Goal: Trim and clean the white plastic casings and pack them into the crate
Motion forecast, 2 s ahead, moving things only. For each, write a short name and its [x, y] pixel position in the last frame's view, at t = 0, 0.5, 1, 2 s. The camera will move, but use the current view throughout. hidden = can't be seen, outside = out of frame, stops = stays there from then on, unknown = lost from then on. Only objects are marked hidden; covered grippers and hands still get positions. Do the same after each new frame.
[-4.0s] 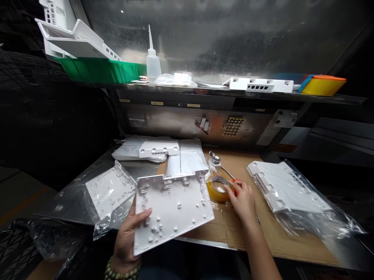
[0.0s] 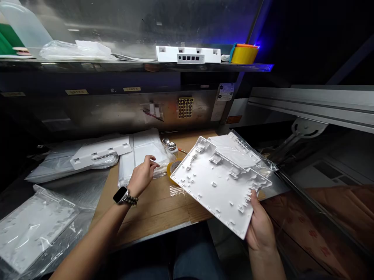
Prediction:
white plastic casing: [219, 185] [194, 180] [170, 176] [185, 184]
clear plastic bag: hidden hidden [145, 145] [160, 147]

